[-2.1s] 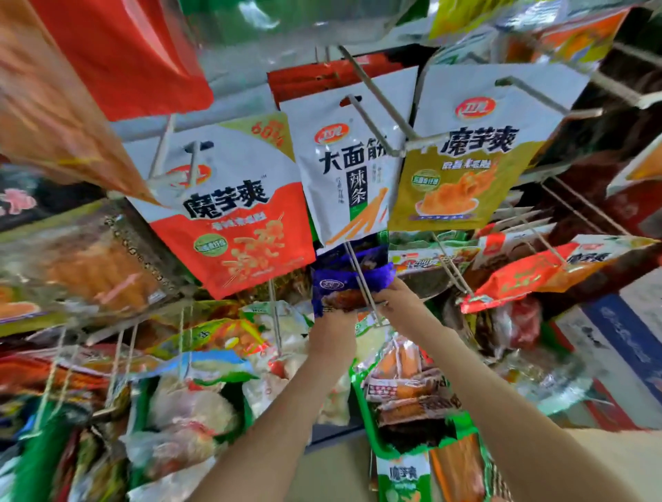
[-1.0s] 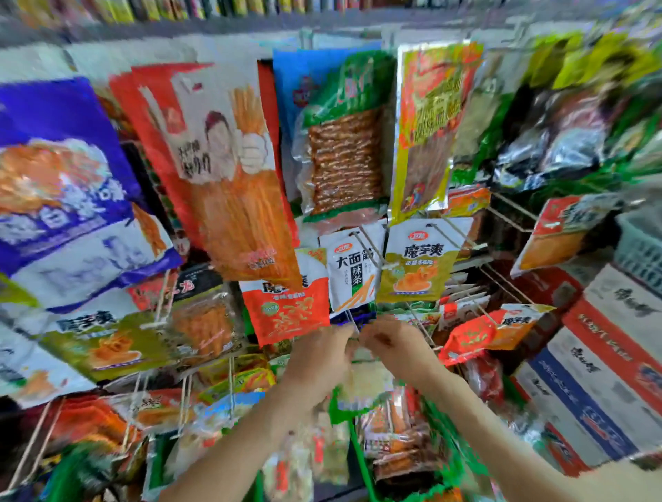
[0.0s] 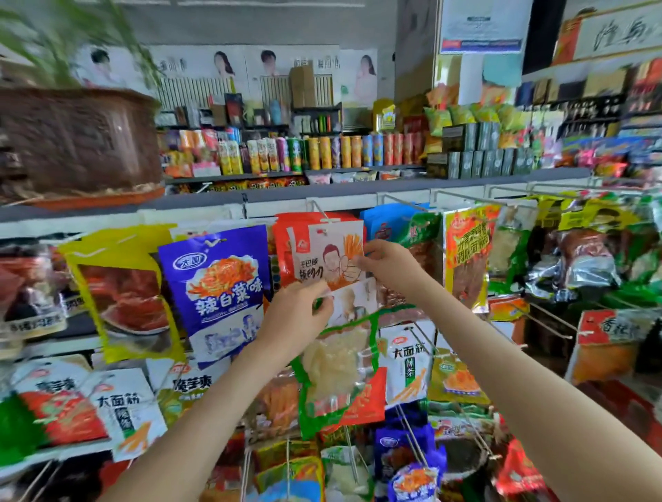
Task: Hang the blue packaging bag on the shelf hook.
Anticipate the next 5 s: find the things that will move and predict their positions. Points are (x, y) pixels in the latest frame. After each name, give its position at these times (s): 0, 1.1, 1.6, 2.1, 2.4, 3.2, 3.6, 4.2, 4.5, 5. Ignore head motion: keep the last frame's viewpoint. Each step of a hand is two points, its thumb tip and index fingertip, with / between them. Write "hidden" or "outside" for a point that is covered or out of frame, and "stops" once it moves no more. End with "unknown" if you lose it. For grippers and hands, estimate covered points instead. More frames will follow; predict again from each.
green-edged clear bag of pale snacks: (337, 359) (305, 365) (218, 394) (220, 401) (247, 406) outside outside outside outside outside
white and orange spicy strip bag with cartoon face: (331, 259) (365, 376) (272, 395) (271, 403) hidden hidden hidden hidden hidden hidden
purple-blue kimchi snack bag: (220, 293) (220, 293) (220, 293) (221, 279) (222, 294) (412, 412) outside (400, 493) (407, 494) (409, 487)
left hand: (329, 294)/(325, 306) (281, 294)/(290, 283) (200, 328)/(200, 334) (198, 324)/(201, 330) (228, 332)/(230, 336) (400, 440)/(398, 444) outside outside (397, 500)/outside outside
right hand: (351, 255)/(360, 246) (326, 312)/(312, 307) (225, 253)/(217, 203) (218, 235)/(224, 236) (226, 251)/(231, 252) (432, 395)/(429, 397) outside (430, 468)/(424, 464) (426, 465)/(417, 451) outside

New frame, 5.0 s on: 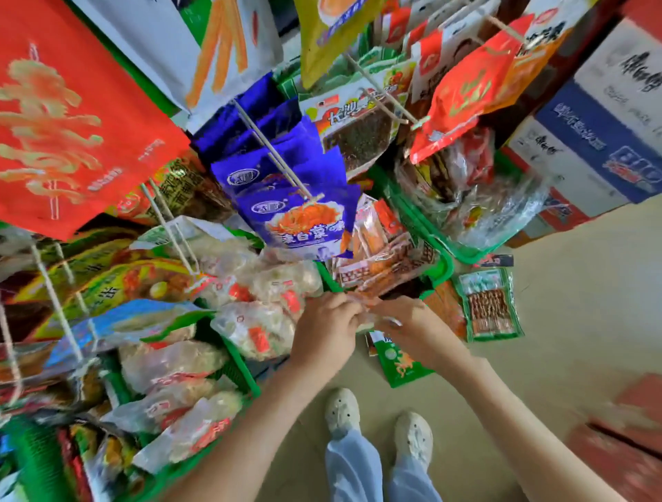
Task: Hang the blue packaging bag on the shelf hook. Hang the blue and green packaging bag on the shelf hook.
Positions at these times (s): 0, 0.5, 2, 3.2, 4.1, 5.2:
green-edged clear bag of pale snacks: (364, 316) (396, 374) (388, 385) (388, 385) hidden hidden
white and orange spicy strip bag with cartoon face: hidden (417, 363) (398, 350) (398, 350) (398, 350) hidden
purple-blue kimchi snack bag: (302, 219) (302, 219) (304, 225) (246, 246) hidden hidden
light blue and green snack bag: (124, 329) (124, 329) (124, 329) (130, 346) outside hidden
left hand: (353, 324)/(357, 320) (399, 375)/(403, 376) (274, 249)/(247, 224) (81, 389)/(66, 352) unknown
right hand: (377, 325)/(364, 309) (426, 382)/(419, 381) (312, 228)/(309, 190) (116, 355)/(125, 358) unknown

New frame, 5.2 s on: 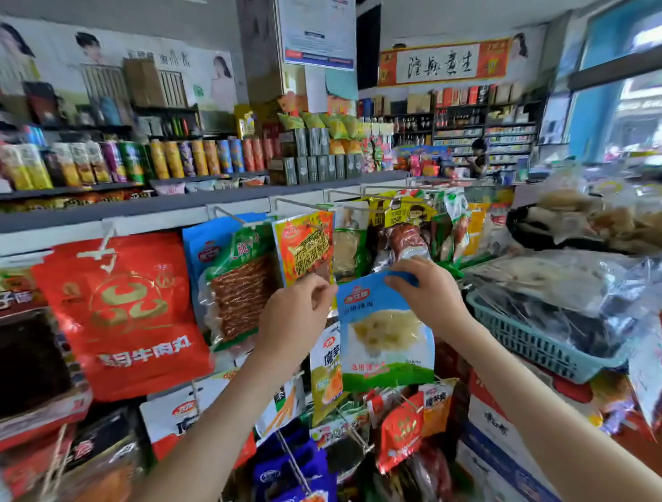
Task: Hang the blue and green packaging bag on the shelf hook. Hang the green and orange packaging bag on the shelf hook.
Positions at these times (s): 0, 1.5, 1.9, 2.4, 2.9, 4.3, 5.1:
light blue and green snack bag: (385, 333) (318, 329) (332, 324) (250, 286) (251, 279) (239, 284) (239, 284)
green bag of orange-brown sticks: (241, 290) (250, 299) (220, 335) (152, 399) (187, 373) (314, 420) (432, 377)
left hand: (333, 283)/(328, 287) (224, 234)/(230, 245) (174, 263)/(183, 276) (91, 312)/(102, 331) (130, 298)/(142, 312) (309, 372)/(304, 373) (423, 335)/(425, 337)
right hand: (388, 271)/(386, 268) (310, 258)/(309, 258) (318, 255)/(317, 253) (252, 231)/(261, 238) (248, 231)/(252, 243) (311, 369)/(312, 379) (474, 321)/(469, 302)

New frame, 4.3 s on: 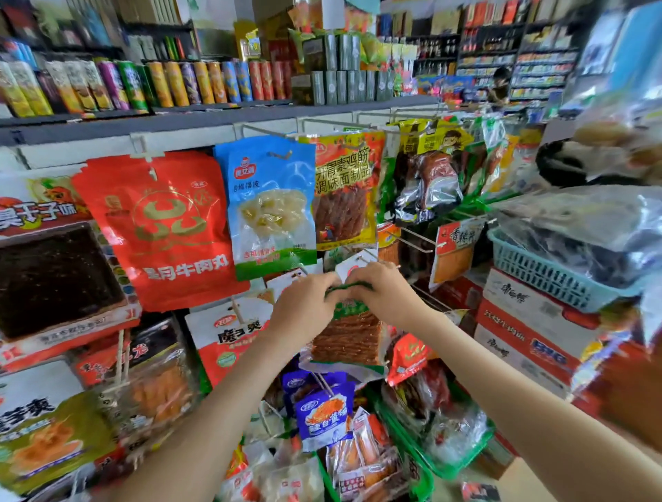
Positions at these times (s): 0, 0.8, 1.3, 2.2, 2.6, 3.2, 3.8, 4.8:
green bag of orange-brown sticks: (348, 331) (449, 305) (451, 279) (452, 295) (465, 280) (470, 245) (473, 246) (465, 241)
red and white bag of orange spicy slices: (456, 252) (470, 243) (457, 247) (485, 279) (509, 297) (483, 283) (477, 286) (477, 285)
left hand: (348, 287)/(342, 289) (450, 263)/(451, 265) (455, 251)/(453, 255) (453, 255)/(450, 258) (470, 245)/(467, 249) (476, 225)/(471, 228) (482, 220)/(479, 224) (471, 220)/(468, 227)
right hand: (349, 285)/(350, 294) (498, 254)/(494, 236) (485, 238)/(474, 223) (496, 246)/(496, 246) (525, 264)/(516, 263) (503, 256)/(490, 227) (490, 261)/(488, 226) (492, 257)/(483, 226)

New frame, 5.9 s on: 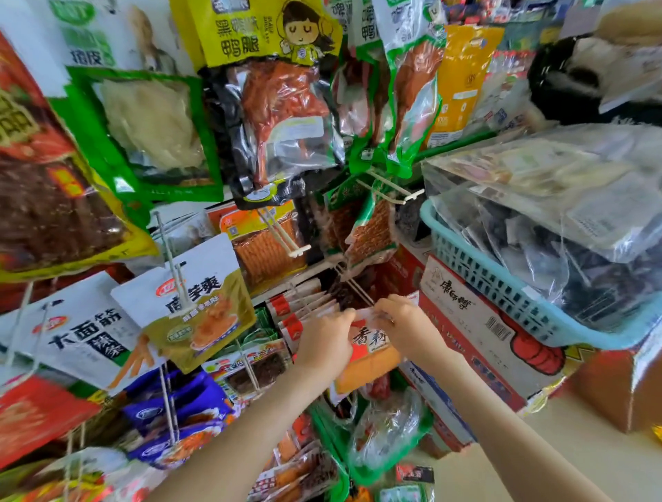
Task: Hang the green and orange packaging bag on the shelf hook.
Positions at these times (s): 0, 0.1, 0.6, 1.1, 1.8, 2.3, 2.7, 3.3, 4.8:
red and white bag of orange spicy slices: (364, 352) (359, 359) (256, 454) outside outside outside outside outside outside
left hand: (347, 323)/(355, 317) (335, 341)/(343, 336) (233, 413)/(240, 406) outside outside outside outside outside outside
right hand: (382, 318)/(377, 319) (372, 335)/(369, 338) (254, 413)/(257, 427) outside outside outside outside outside outside

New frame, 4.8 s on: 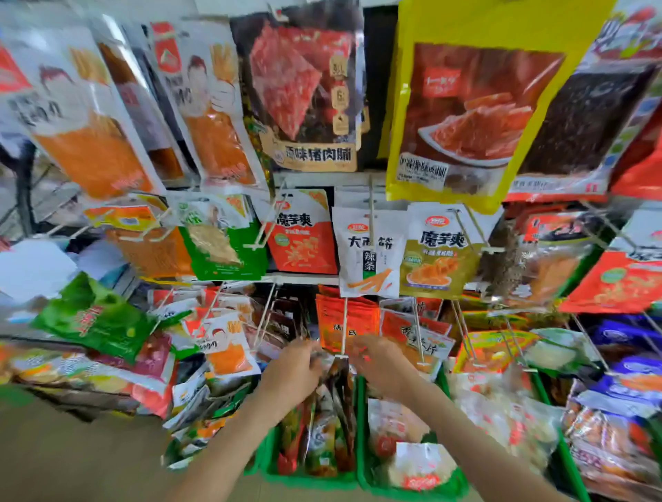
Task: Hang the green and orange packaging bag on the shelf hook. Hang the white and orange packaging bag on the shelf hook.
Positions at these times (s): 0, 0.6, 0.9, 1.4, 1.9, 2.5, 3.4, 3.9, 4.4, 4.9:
white and orange spicy strip bag with cartoon face: (207, 109) (207, 109) (207, 109) (212, 111) (180, 154) (113, 144) (157, 308) (167, 427) (199, 396) (206, 367)
left hand: (323, 353)/(324, 343) (137, 198)/(149, 194) (54, 113)/(60, 97) (52, 95)/(36, 60) (21, 98)/(21, 73) outside (83, 244)/(82, 258) (138, 376)/(141, 391) (177, 358)/(175, 376) (185, 341)/(186, 356)
right hand: (352, 355)/(345, 343) (212, 200)/(226, 208) (168, 101)/(176, 45) (182, 54)/(202, 5) (126, 26)/(134, 51) (37, 43)/(22, 52) (104, 235)/(119, 239) (169, 370)/(171, 379) (204, 350)/(206, 352) (207, 335)/(208, 338)

